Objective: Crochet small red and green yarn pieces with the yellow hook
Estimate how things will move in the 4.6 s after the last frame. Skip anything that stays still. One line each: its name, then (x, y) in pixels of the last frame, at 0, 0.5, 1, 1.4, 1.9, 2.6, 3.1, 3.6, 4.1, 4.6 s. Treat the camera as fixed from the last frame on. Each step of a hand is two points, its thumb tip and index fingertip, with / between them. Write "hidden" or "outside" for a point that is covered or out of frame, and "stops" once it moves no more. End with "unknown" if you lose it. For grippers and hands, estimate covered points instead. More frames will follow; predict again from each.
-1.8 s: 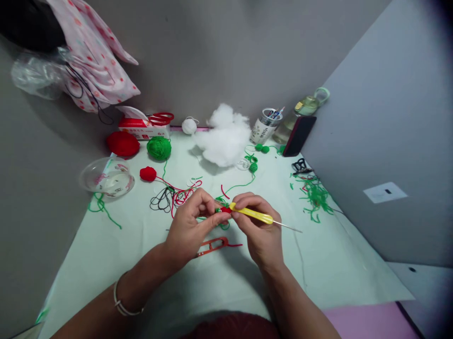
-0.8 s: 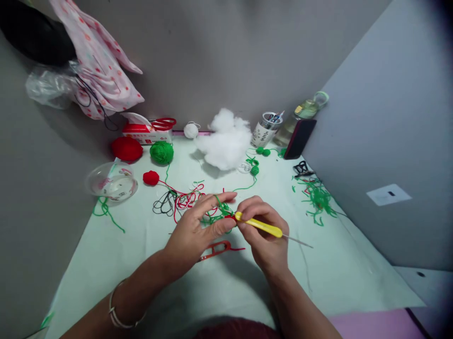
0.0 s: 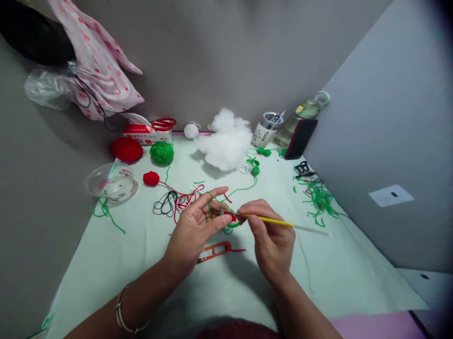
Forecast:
yellow-handled crochet hook: (276, 222) (282, 224) (265, 253) (284, 212) (286, 224) (288, 235) (296, 260) (294, 276) (287, 274) (281, 277)
small red and green crochet piece: (234, 220) (221, 216) (229, 222) (225, 220) (230, 226) (237, 223) (225, 216) stops
left hand: (236, 213)/(229, 189) (224, 208)/(227, 192) (232, 211)/(233, 196) (229, 210)/(230, 191) (233, 216)/(234, 197) (241, 225)/(236, 194) (227, 217)/(222, 194) (220, 216)/(219, 196) (221, 214)/(223, 201) (222, 213)/(222, 200)
right hand: (245, 218)/(234, 214) (256, 213)/(245, 210) (239, 224)/(232, 215) (260, 207)/(251, 211) (254, 215)/(247, 215) (251, 222)/(242, 217) (261, 237)/(245, 226) (254, 249)/(239, 235) (245, 237)/(230, 234) (244, 240)/(230, 232)

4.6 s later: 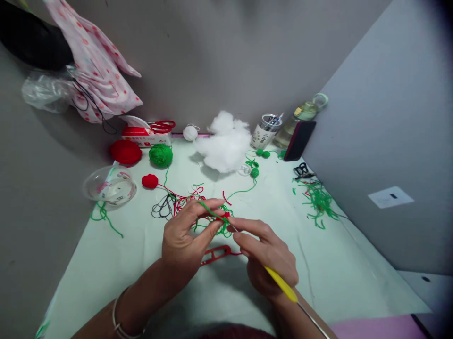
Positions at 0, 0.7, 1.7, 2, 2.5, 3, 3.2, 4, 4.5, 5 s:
yellow-handled crochet hook: (281, 283) (262, 287) (283, 218) (292, 229) (295, 243) (293, 229) (302, 228) (294, 236) (290, 256) (278, 274)
small red and green crochet piece: (226, 218) (229, 229) (220, 220) (223, 218) (225, 218) (225, 220) (223, 215) (225, 219) (225, 219) (230, 224)
left hand: (221, 217)/(221, 204) (238, 236)/(235, 197) (219, 223)/(221, 187) (230, 221)/(221, 187) (230, 219)/(220, 185) (229, 222)/(222, 188) (227, 216)/(218, 189) (229, 219)/(222, 191) (231, 220)/(221, 188) (240, 226)/(218, 187)
right hand: (244, 245)/(229, 237) (234, 245)/(223, 241) (261, 217)/(248, 219) (261, 222)/(250, 221) (257, 232)/(246, 230) (262, 223)/(251, 223) (271, 220)/(259, 221) (258, 225)/(245, 225) (248, 234)/(237, 228) (244, 238)/(233, 230)

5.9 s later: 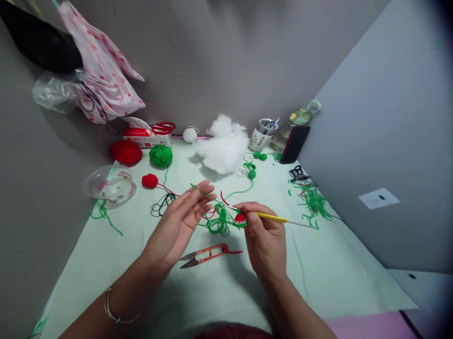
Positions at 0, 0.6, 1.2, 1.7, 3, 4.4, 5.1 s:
yellow-handled crochet hook: (271, 218) (274, 233) (275, 284) (279, 279) (248, 285) (264, 274) (279, 264)
small red and green crochet piece: (240, 219) (234, 224) (223, 215) (225, 213) (223, 214) (228, 217) (223, 216)
left hand: (201, 189)/(207, 184) (236, 228)/(229, 201) (219, 218)/(221, 215) (220, 216)/(225, 220) (219, 215)/(217, 218) (230, 217)/(225, 196) (227, 216)/(225, 190)
right hand: (245, 211)/(242, 208) (241, 222)/(236, 219) (239, 241)/(234, 233) (245, 240)/(231, 234) (229, 239)/(214, 237) (236, 237)/(228, 228) (243, 235)/(234, 228)

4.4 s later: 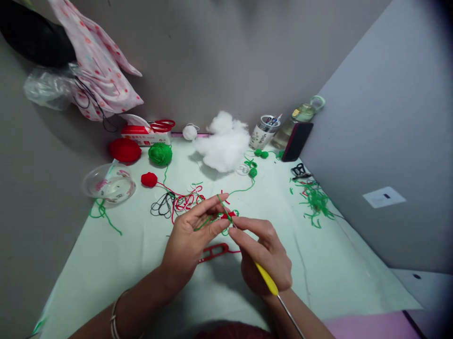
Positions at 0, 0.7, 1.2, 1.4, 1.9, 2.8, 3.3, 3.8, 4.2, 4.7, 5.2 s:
yellow-handled crochet hook: (266, 277) (282, 268) (284, 251) (282, 237) (286, 251) (285, 246) (294, 234) (290, 240) (287, 244) (264, 281) (288, 262)
small red and green crochet piece: (229, 218) (223, 216) (214, 210) (214, 210) (218, 210) (217, 213) (219, 211) (219, 213) stops
left hand: (230, 217)/(225, 195) (228, 216)/(226, 189) (211, 209)/(224, 187) (212, 209)/(225, 193) (223, 210)/(227, 201) (220, 209)/(227, 203) (221, 206)/(222, 193) (226, 214)/(226, 202) (225, 216)/(229, 204) (226, 213)/(218, 186) (226, 214)/(219, 188)
right hand: (237, 237)/(229, 230) (244, 236)/(234, 230) (243, 230)/(235, 225) (246, 224)/(239, 221) (245, 229)/(238, 225) (246, 228)/(239, 225) (257, 221)/(252, 218) (251, 225)/(242, 221) (248, 228)/(240, 223) (236, 237)/(225, 232) (246, 235)/(237, 229)

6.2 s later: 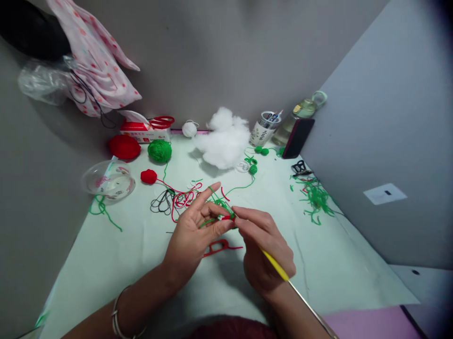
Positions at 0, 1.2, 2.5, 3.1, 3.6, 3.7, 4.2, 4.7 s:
yellow-handled crochet hook: (276, 266) (293, 274) (254, 277) (287, 251) (280, 211) (275, 207) (276, 205) (288, 251)
left hand: (237, 219)/(221, 184) (220, 214)/(213, 186) (234, 219)/(225, 186) (224, 216)/(211, 174) (226, 219)/(221, 182) (228, 220)/(224, 185) (228, 216)/(227, 188) (232, 218)/(223, 187)
right hand: (241, 230)/(231, 222) (252, 243)/(236, 234) (235, 233)/(224, 230) (245, 231)/(236, 224) (256, 209)/(246, 210) (257, 207)/(247, 209) (257, 204)/(249, 206) (248, 226)/(240, 219)

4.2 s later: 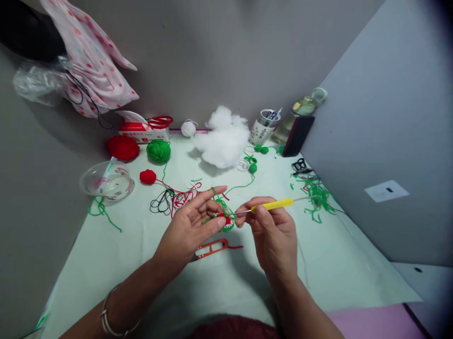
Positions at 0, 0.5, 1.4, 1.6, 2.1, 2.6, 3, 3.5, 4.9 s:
yellow-handled crochet hook: (275, 204) (287, 251) (292, 241) (281, 274) (266, 271) (296, 264) (298, 242) (283, 274) (286, 269)
small red and green crochet piece: (226, 222) (227, 220) (219, 216) (220, 215) (226, 220) (228, 220) (222, 218) (222, 215) (226, 219)
left hand: (226, 216)/(225, 188) (230, 218)/(222, 187) (222, 216)/(219, 189) (224, 214)/(219, 188) (233, 220)/(222, 186) (231, 216)/(212, 178) (225, 216)/(209, 179) (223, 210)/(214, 183) (225, 211)/(216, 183)
right hand: (256, 203)/(247, 206) (247, 226)/(238, 219) (254, 226)/(243, 222) (241, 235)/(229, 229) (237, 230)/(227, 223) (256, 238)/(243, 232) (257, 228)/(245, 227) (244, 237)/(226, 234) (247, 235)/(231, 232)

